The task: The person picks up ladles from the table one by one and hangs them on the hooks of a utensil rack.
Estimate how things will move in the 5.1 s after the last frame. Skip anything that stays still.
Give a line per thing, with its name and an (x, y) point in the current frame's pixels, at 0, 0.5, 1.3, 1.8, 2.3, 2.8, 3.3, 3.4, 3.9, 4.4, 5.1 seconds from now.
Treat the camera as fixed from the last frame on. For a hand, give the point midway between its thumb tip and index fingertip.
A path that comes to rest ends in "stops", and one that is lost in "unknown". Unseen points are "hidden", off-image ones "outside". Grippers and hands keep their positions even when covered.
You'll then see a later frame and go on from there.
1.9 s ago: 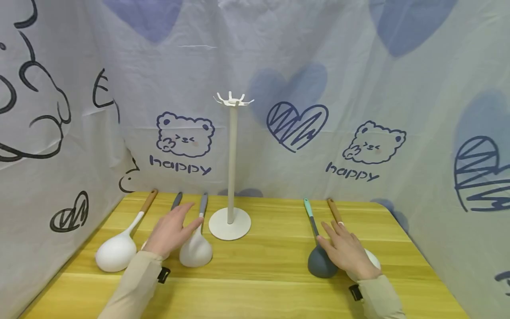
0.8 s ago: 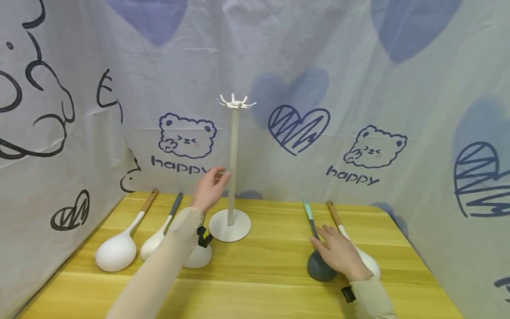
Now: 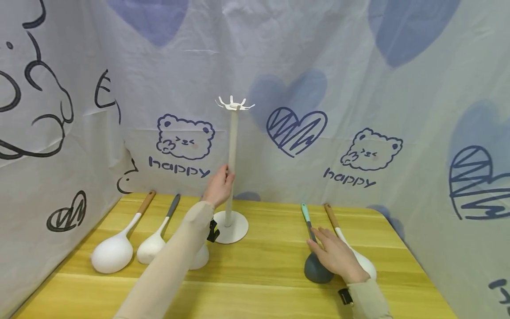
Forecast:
white utensil rack: (231, 176) (231, 176) (243, 182) (254, 188) (262, 192) stops
white ladle with light gray handle: (199, 253) (199, 253) (199, 253) (199, 253) (199, 253) (199, 253) (199, 253) (199, 253) (199, 253) (199, 253) (197, 229)
left hand: (233, 171) (234, 172) (245, 182) (255, 187) (262, 192) (263, 197) (246, 213) (242, 213) (226, 211) (207, 218) (205, 231)
right hand: (305, 229) (305, 229) (305, 230) (305, 230) (304, 231) (298, 233) stops

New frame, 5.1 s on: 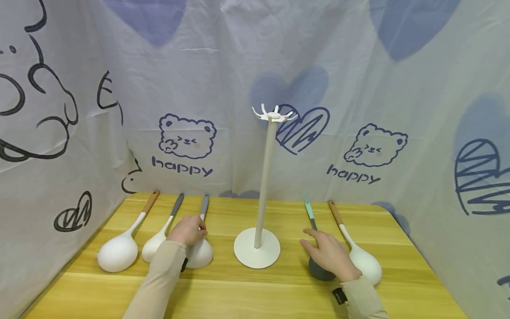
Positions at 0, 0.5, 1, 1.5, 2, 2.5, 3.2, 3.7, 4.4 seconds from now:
white ladle with light gray handle: (201, 228) (203, 227) (203, 220) (210, 208) (208, 194) (210, 186) (210, 176) (221, 175) (231, 179)
left hand: (208, 229) (209, 232) (209, 230) (207, 216) (208, 204) (215, 196) (216, 183) (222, 181) (232, 184)
right hand: (298, 231) (297, 231) (298, 231) (298, 232) (290, 230) (285, 215) (295, 179) (293, 166) (294, 136)

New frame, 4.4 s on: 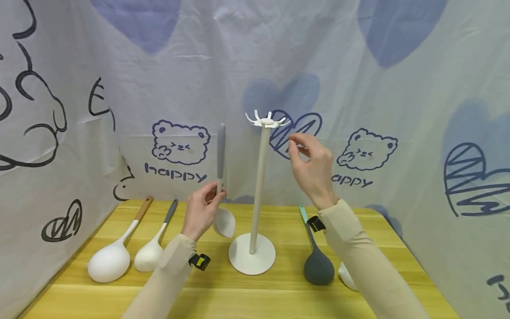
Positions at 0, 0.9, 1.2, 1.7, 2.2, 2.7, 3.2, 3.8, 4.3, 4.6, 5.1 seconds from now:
white ladle with light gray handle: (220, 183) (228, 175) (230, 168) (232, 162) (232, 161) (232, 158) (237, 163) (242, 167) (243, 168) (244, 168) (247, 170)
left hand: (226, 189) (232, 177) (234, 170) (235, 165) (235, 162) (235, 159) (239, 165) (242, 173) (243, 176) (244, 177) (248, 181)
right hand: (287, 141) (273, 124) stops

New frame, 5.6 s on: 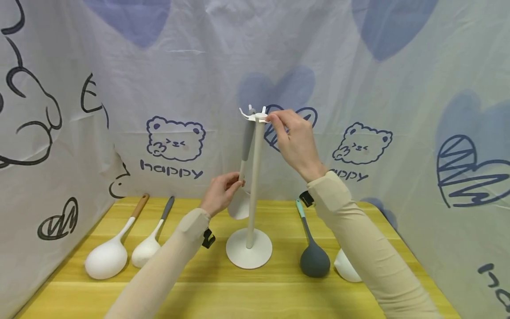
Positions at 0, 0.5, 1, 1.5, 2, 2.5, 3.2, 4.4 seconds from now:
left hand: (244, 179) (240, 183) (240, 186) (233, 193) (225, 199) (209, 203) (185, 202) (165, 227)
right hand: (266, 120) (266, 121) (266, 121) (267, 123) (277, 125) (285, 134) (281, 170) (275, 199)

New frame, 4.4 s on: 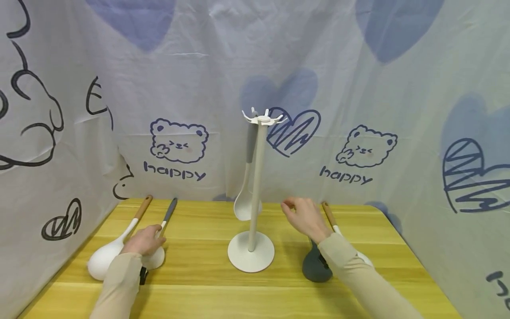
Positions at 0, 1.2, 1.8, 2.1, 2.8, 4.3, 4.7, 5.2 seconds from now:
small white ladle with dark gray handle: (161, 231) (155, 220) (152, 211) (153, 206) (168, 193) (197, 181) (209, 181) (213, 175)
left hand: (167, 229) (159, 226) (158, 215) (158, 212) (172, 201) (202, 192) (211, 191) (216, 188)
right hand: (278, 202) (278, 203) (278, 199) (277, 195) (275, 185) (278, 138) (282, 123) (271, 123)

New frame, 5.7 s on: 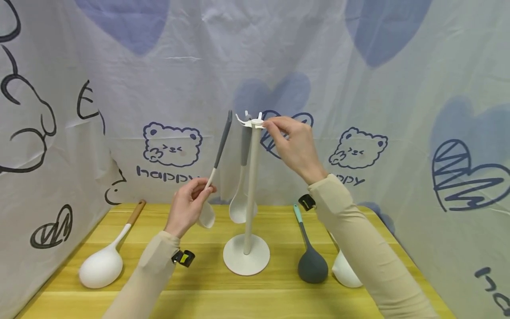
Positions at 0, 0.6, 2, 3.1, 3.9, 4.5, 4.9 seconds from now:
small white ladle with dark gray handle: (213, 174) (213, 171) (200, 160) (193, 148) (212, 169) (223, 176) (227, 177)
left hand: (214, 185) (213, 181) (197, 167) (185, 153) (209, 178) (222, 188) (226, 190)

